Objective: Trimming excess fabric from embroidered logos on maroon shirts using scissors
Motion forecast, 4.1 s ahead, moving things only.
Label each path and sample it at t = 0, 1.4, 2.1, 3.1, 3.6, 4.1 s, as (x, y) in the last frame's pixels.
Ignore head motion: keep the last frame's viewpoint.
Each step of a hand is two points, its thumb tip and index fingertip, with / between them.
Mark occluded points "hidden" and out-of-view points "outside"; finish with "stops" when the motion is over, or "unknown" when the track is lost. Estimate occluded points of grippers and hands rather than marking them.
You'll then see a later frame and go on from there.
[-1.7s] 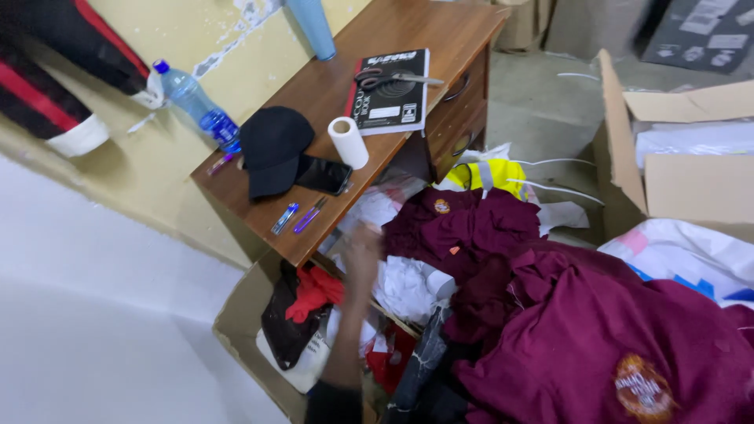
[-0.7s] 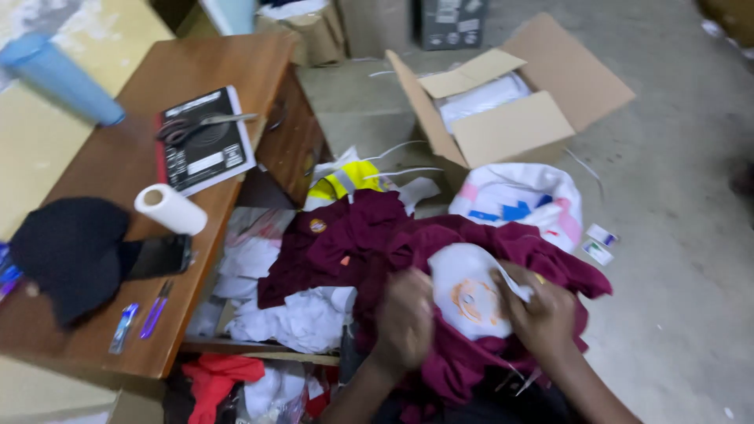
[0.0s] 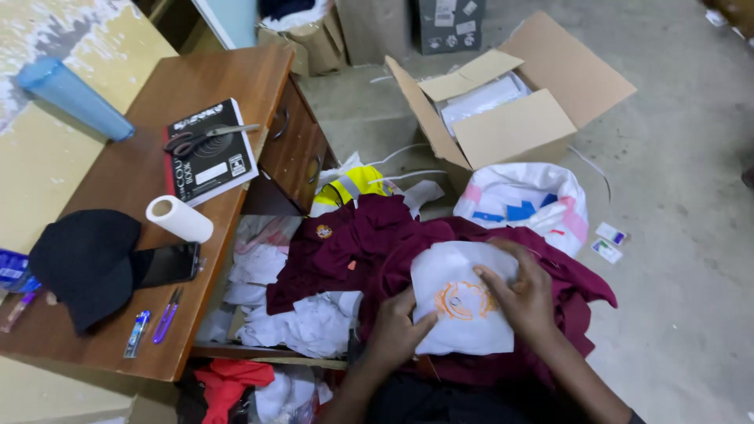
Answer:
large black-handled scissors: (205, 134) (219, 125) (454, 241) (366, 307) (413, 310) (387, 372)
maroon embroidered shirt: (495, 289) (459, 238) (498, 256) (493, 277) (500, 280) (484, 273)
white embroidery backing fabric: (464, 297) (458, 268) (425, 263) (448, 273) (476, 278) (464, 283)
left hand: (433, 315)/(431, 291) (213, 135)/(210, 138) (446, 284)/(442, 276) (392, 341)/(390, 328) (428, 350)/(435, 346) outside
right hand: (483, 271)/(500, 248) (432, 277)/(443, 278) (468, 264)/(448, 237) (406, 317)/(424, 288) (467, 286)/(471, 293) (449, 299)/(444, 309)

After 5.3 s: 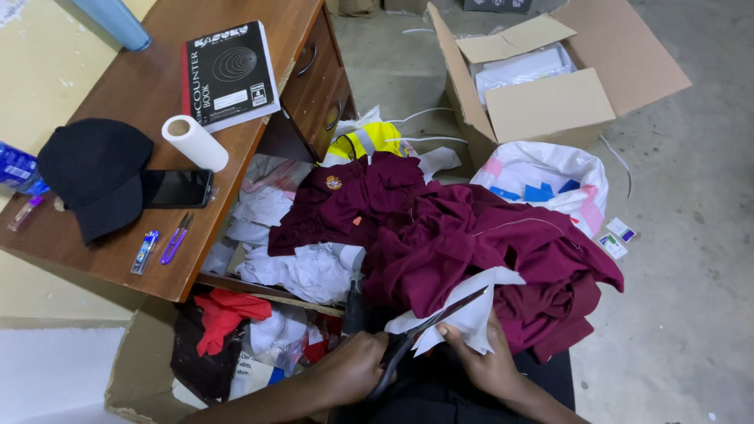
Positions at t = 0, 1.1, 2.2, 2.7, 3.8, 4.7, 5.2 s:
large black-handled scissors: (415, 331) (436, 327) (424, 313) (423, 269) (444, 283) (399, 244) (448, 351)
maroon embroidered shirt: (483, 253) (495, 254) (498, 268) (506, 262) (504, 254) (518, 266) (505, 274)
white embroidery backing fabric: (465, 306) (514, 305) (504, 294) (473, 279) (544, 265) (471, 272) (513, 269)
left hand: (390, 367)/(387, 371) (396, 359)/(393, 355) (428, 349)/(417, 345) (458, 315)/(449, 312) (464, 302)/(460, 280) (449, 278)/(444, 256) (426, 392)/(419, 381)
right hand: (445, 330)/(455, 311) (512, 315)/(507, 300) (543, 287)/(540, 267) (515, 291)/(510, 284) (568, 297)/(581, 280) (462, 307)/(465, 314) (530, 284)/(518, 301)

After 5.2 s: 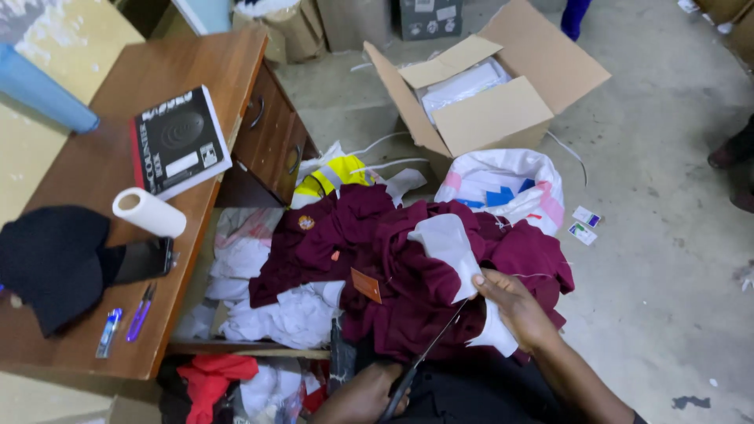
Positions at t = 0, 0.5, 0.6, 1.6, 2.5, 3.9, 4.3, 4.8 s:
large black-handled scissors: (419, 357) (405, 332) (403, 329) (372, 323) (311, 340) (378, 272) (350, 256) (378, 284)
maroon embroidered shirt: (454, 271) (441, 262) (436, 255) (439, 251) (443, 246) (463, 260) (459, 262) (457, 251)
white embroidery backing fabric: (459, 265) (428, 269) (424, 269) (432, 306) (412, 299) (431, 313) (419, 302) (461, 306)
left hand: (403, 402)/(396, 393) (399, 376)/(390, 364) (400, 371)/(392, 355) (331, 350)/(329, 334) (273, 368)/(284, 359) (414, 327)/(414, 309) (400, 300)/(397, 284) (403, 346)/(404, 349)
right hand: (477, 277)/(470, 295) (439, 295)/(427, 305) (431, 306)/(418, 306) (456, 288)/(434, 288) (428, 294)/(434, 285) (438, 258)/(441, 271) (438, 318)/(430, 298) (451, 321)/(449, 309)

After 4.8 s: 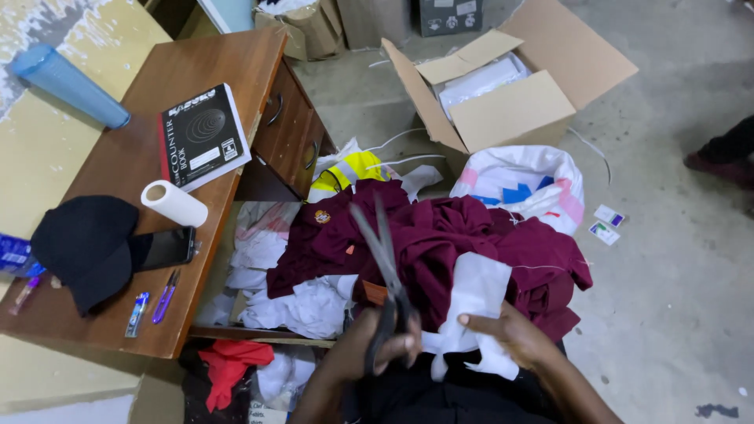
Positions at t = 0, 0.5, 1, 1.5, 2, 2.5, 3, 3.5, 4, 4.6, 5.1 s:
large black-handled scissors: (392, 283) (393, 374) (401, 348) (415, 339) (412, 341) (410, 336) (388, 318) (400, 344) (409, 280) (314, 313) (239, 340)
maroon embroidered shirt: (471, 253) (451, 255) (445, 249) (437, 248) (430, 252) (442, 252) (445, 249) (438, 254) (461, 263) (358, 297) (289, 363)
white embroidery backing fabric: (475, 309) (480, 297) (479, 298) (475, 304) (462, 320) (460, 326) (457, 334) (456, 339) (476, 350) (509, 347) (456, 331)
left hand: (416, 344)/(417, 347) (365, 416)/(361, 412) (373, 390)/(373, 387) (379, 368)/(384, 364) (380, 380)/(386, 369) (382, 372)/(383, 370) (345, 344)/(344, 317) (366, 380)/(367, 376) (428, 321)/(410, 300) (335, 306)/(340, 295) (264, 349)/(259, 342)
right hand: (465, 323)/(463, 311) (477, 304)/(474, 302) (469, 314)/(469, 309) (470, 327)/(470, 318) (443, 338)/(449, 322) (448, 337)/(447, 328) (469, 343)/(458, 305) (442, 332)/(436, 324) (477, 337)/(456, 328) (501, 316)/(517, 326) (455, 304)/(455, 308)

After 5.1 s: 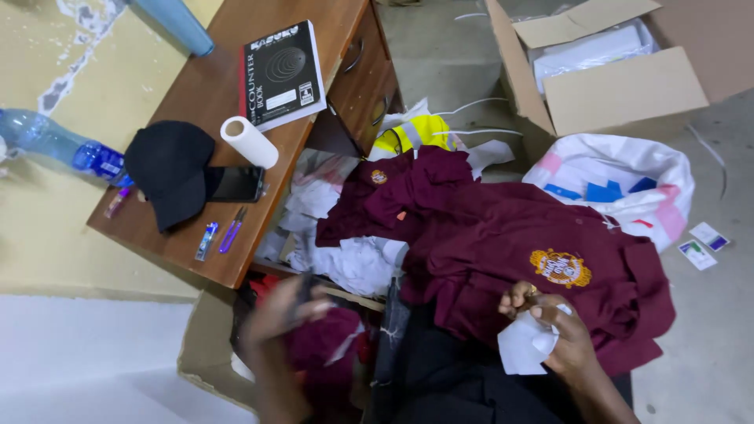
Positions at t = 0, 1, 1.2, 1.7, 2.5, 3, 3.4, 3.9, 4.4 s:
large black-handled scissors: (302, 294) (361, 246) (386, 242) (492, 267) (467, 245) (475, 241) (403, 232) (490, 269) (442, 221)
maroon embroidered shirt: (530, 265) (524, 282) (515, 284) (546, 294) (566, 301) (561, 301) (546, 289) (538, 315) (573, 309)
left hand: (324, 309)/(320, 300) (367, 260)/(356, 266) (405, 265)/(402, 263) (506, 311)/(502, 303) (486, 315)/(511, 306) (496, 301)/(523, 278) (448, 249)/(436, 237) (515, 304)/(511, 295) (485, 266)/(487, 256)
right hand: (533, 312)/(532, 317) (575, 301)/(605, 283) (582, 301)/(583, 295) (584, 313)/(613, 297) (510, 306)/(496, 285) (540, 297)/(537, 300) (553, 245)/(554, 246) (646, 242)/(631, 238) (581, 295)/(591, 279)

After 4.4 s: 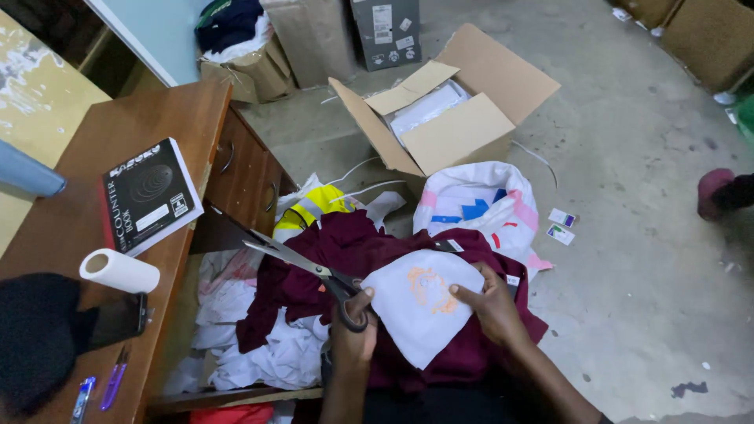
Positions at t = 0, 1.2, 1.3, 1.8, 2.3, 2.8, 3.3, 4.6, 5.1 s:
large black-handled scissors: (320, 272) (360, 273) (347, 264) (354, 251) (337, 265) (336, 270) (396, 398) (387, 339) (371, 349)
maroon embroidered shirt: (454, 306) (446, 300) (443, 305) (448, 305) (448, 304) (429, 301) (427, 299) (408, 294) (407, 293)
left hand: (369, 298)/(370, 288) (386, 308)/(379, 294) (379, 297)/(377, 294) (385, 288)/(382, 281) (371, 296)/(372, 290) (361, 298)/(350, 297) outside (395, 383)/(386, 381) (337, 377)/(335, 363)
right hand: (453, 292)/(459, 275) (394, 350)/(394, 287) (394, 359)/(385, 305) (449, 319)/(429, 298) (443, 334)/(429, 315) (448, 317)/(440, 316) (452, 305)/(446, 307) (416, 348)/(412, 345) (448, 291)/(429, 288)

